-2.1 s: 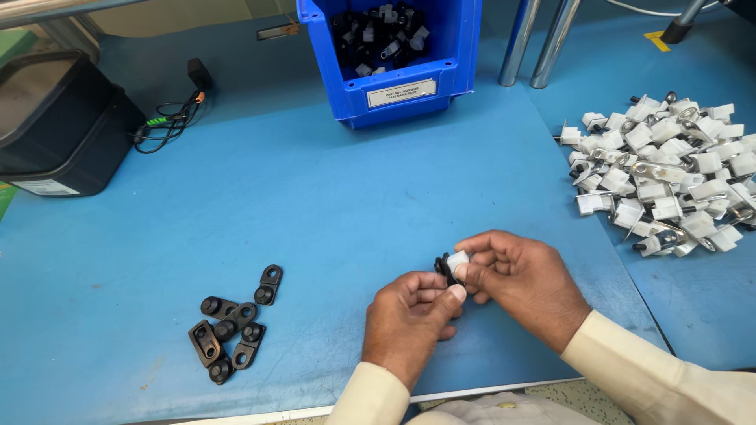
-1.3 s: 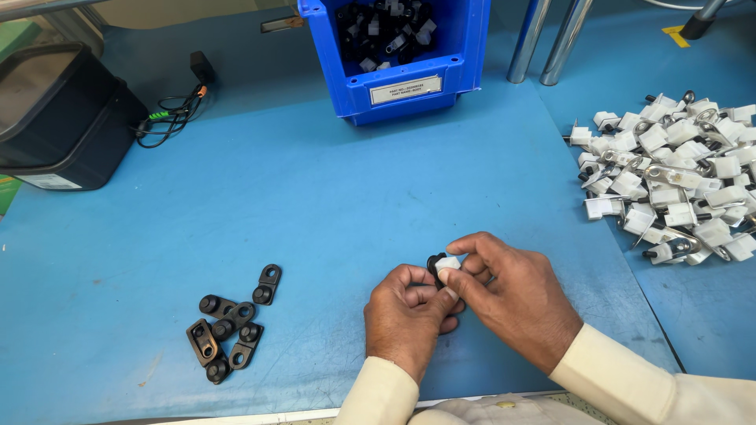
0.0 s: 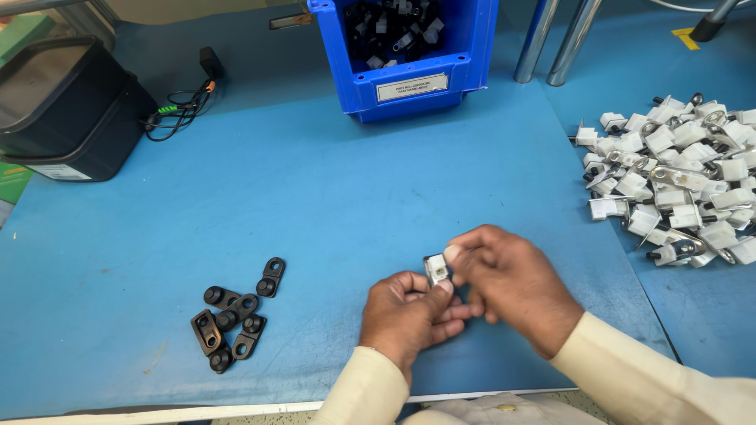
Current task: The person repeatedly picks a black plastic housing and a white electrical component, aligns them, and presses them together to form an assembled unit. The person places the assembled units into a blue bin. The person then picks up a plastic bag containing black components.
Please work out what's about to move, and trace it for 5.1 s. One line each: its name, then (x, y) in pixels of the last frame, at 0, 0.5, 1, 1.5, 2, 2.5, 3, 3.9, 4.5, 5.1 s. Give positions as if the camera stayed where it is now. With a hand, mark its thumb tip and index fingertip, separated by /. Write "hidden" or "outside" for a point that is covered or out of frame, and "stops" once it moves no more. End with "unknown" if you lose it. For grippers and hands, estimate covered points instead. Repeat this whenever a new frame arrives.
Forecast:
black plastic housing: (429, 269) (453, 281) (428, 276) (459, 268) (449, 270) (467, 260) (459, 275) (474, 286) (475, 270) (477, 274)
white electrical component: (438, 269) (445, 272) (437, 275) (451, 269) (441, 273) (462, 262) (456, 269) (473, 283) (477, 273) (481, 278)
left hand: (447, 280)/(448, 289) (456, 286)/(447, 265) (446, 284)/(436, 261) (459, 282)/(451, 258) (453, 280)/(441, 257) (468, 276)/(457, 250) (470, 280)/(453, 263) (466, 274)/(461, 286) (479, 278)/(460, 272) (487, 284)/(484, 282)
right hand: (450, 253)/(451, 259) (454, 262)/(464, 290) (456, 266)/(457, 286) (460, 268)/(468, 292) (463, 290)/(450, 273) (482, 264)/(476, 284) (472, 271)/(476, 290) (511, 249)/(486, 271) (487, 268)/(488, 285) (504, 254)/(494, 278)

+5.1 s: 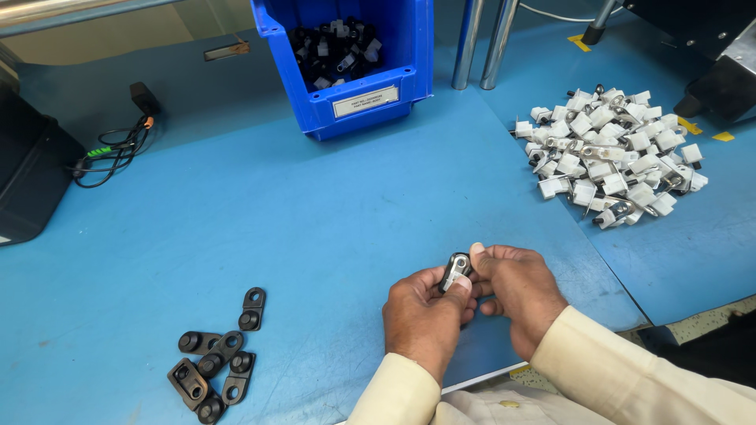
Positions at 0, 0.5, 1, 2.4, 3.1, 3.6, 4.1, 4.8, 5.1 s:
black plastic housing: (452, 269) (456, 280) (453, 279) (461, 280) (400, 138) hidden hidden hidden hidden
white electrical component: (457, 273) (463, 283) (458, 280) (460, 273) (384, 140) hidden hidden hidden hidden
black plastic housing: (252, 309) (252, 309) (252, 309) (252, 309) (252, 309) (261, 297) (330, 285) (388, 277) (409, 268)
white electrical component: (553, 187) (553, 187) (553, 187) (553, 187) (551, 190) (550, 191) (469, 253) (473, 236) (464, 244)
left hand: (464, 277)/(460, 275) (470, 288)/(461, 282) (466, 284)/(462, 289) (473, 293)/(444, 258) (392, 285)/(379, 259) (281, 308)/(272, 282) (351, 296)/(335, 233) (372, 274)/(386, 265) (392, 272)/(400, 257)
right hand: (473, 246)/(468, 270) (466, 252)/(468, 268) (471, 276)/(455, 263) (479, 276)/(466, 260) (417, 142)/(409, 128) (552, 201)/(537, 179) (469, 269)/(457, 240) (471, 248)/(474, 220) (462, 253)/(460, 228)

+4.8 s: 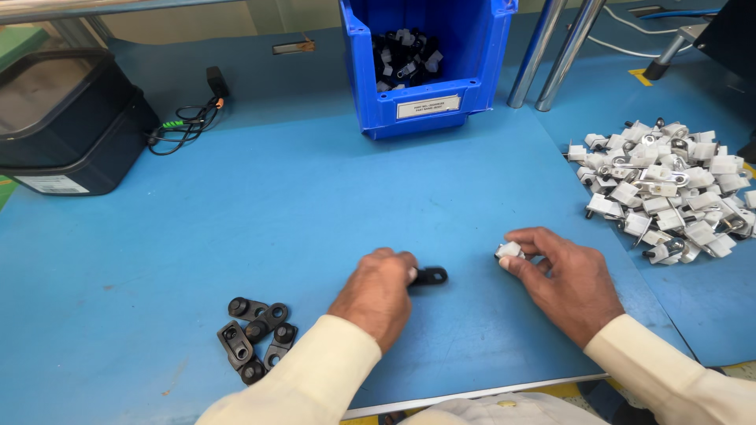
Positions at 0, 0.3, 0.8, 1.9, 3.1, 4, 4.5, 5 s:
black plastic housing: (428, 276) (448, 270) (482, 269) (474, 263) (480, 257) (476, 257) (475, 262) (472, 261)
white electrical component: (509, 251) (501, 258) (484, 250) (468, 252) (462, 250) stops
left hand: (402, 275)/(416, 268) (422, 275)/(431, 263) (453, 262)/(439, 263) (436, 266)/(441, 278) (474, 267)/(448, 284) (469, 264)/(455, 287) (446, 265)/(453, 281) (467, 257)/(453, 283)
right hand: (503, 264)/(510, 237) (494, 268)/(495, 243) (477, 259)/(475, 238) (459, 270)/(457, 248) (461, 255)/(448, 245) (450, 250)/(452, 254) (448, 253)/(455, 256) (457, 255)/(454, 257)

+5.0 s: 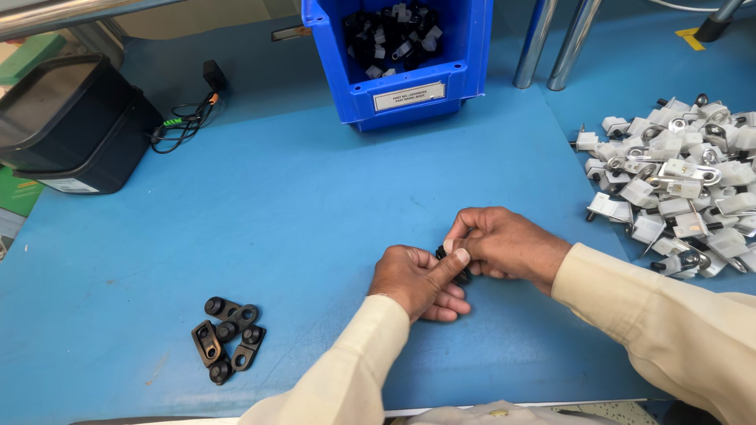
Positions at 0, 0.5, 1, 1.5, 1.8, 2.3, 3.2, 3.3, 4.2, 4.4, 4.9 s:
black plastic housing: (454, 264) (451, 265) (442, 260) (448, 270) (439, 275) (436, 264) (423, 267) (423, 262) (456, 270) (450, 263) (453, 260)
white electrical component: (452, 248) (449, 247) (437, 257) (444, 263) (436, 271) (430, 261) (422, 262) (423, 258) (450, 268) (449, 263) (457, 260)
left hand: (464, 254)/(450, 279) (443, 260)/(454, 275) (448, 267)/(451, 282) (452, 277)/(443, 261) (444, 284)/(434, 265) (434, 275)/(424, 257) (431, 272)/(414, 257) (431, 273)/(413, 256) (441, 267)/(442, 270) (433, 256)/(443, 269) (452, 261)/(445, 269)
right hand: (456, 250)/(454, 252) (449, 247)/(457, 249) (455, 228)/(457, 255) (449, 249)/(461, 277) (452, 264)/(452, 273) (452, 258)/(453, 285) (447, 256)/(442, 280) (443, 264)/(441, 284) (472, 235)/(459, 260) (476, 238)/(466, 265) (471, 234)/(465, 258)

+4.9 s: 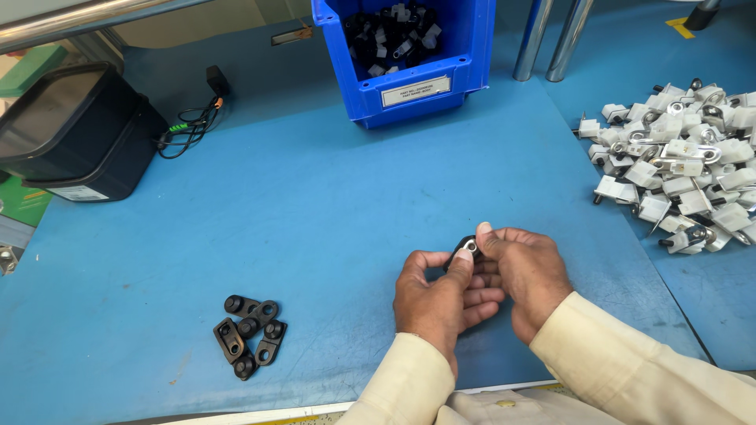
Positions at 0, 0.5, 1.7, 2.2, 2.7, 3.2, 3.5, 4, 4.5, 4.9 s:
black plastic housing: (463, 251) (463, 248) (467, 251) (463, 271) hidden hidden hidden hidden hidden hidden
white electrical component: (465, 253) (467, 248) (471, 243) (466, 265) (400, 42) hidden hidden hidden hidden hidden
black plastic housing: (242, 306) (242, 306) (242, 306) (242, 306) (242, 306) (256, 287) (376, 237) (410, 269) (413, 271) (465, 262)
white electrical component: (615, 189) (615, 189) (615, 189) (615, 189) (567, 211) (531, 227) (507, 233) (504, 245) (495, 250) (473, 251)
white electrical component: hidden hidden hidden hidden hidden (609, 191) (578, 165) stops
left hand: (463, 251)/(456, 261) (470, 242)/(462, 259) (473, 266)/(460, 251) (464, 280)/(458, 271) (216, 281)/(214, 272) (259, 289)/(248, 277) (377, 244)/(369, 225) (405, 265)/(399, 259) (406, 274)/(397, 270) (456, 266)/(446, 265)
right hand: (479, 225)/(474, 250) (478, 228)/(478, 255) (491, 246)/(481, 236) (481, 264)/(474, 257) (530, 144)/(529, 131) (524, 247)/(514, 219) (530, 208)/(523, 197) (498, 257)/(497, 216) (489, 257)/(496, 237) (472, 258)/(472, 243)

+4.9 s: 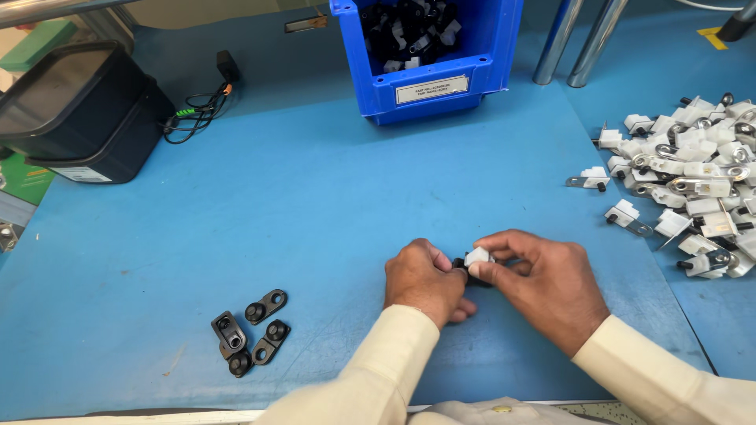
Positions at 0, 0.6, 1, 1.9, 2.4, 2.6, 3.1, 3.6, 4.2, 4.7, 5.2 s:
black plastic housing: (470, 270) (465, 270) (468, 271) (463, 272) (460, 263) (467, 266) (465, 272) (459, 263) (458, 263) (454, 262) (452, 270)
white electrical component: (478, 257) (469, 260) (471, 250) (461, 263) (457, 252) (456, 249) (456, 251) (456, 248) (456, 248) (452, 251) (445, 264)
left hand: (460, 272)/(450, 270) (452, 270)/(447, 270) (461, 269)/(443, 270) (442, 260)/(438, 265) (483, 269)/(448, 287) (473, 264)/(448, 281) (449, 258)/(448, 278) (472, 254)/(454, 282) (467, 253)/(453, 277) (460, 266)/(464, 283) (460, 274)/(457, 282)
right hand: (476, 264)/(478, 249) (469, 273)/(471, 247) (472, 261)/(469, 244) (462, 274)/(453, 249) (463, 253)/(453, 240) (463, 251)/(450, 242) (459, 254)/(452, 237) (455, 251)/(451, 249) (456, 249)/(453, 250) (451, 246)/(458, 250) (452, 244)/(463, 270)

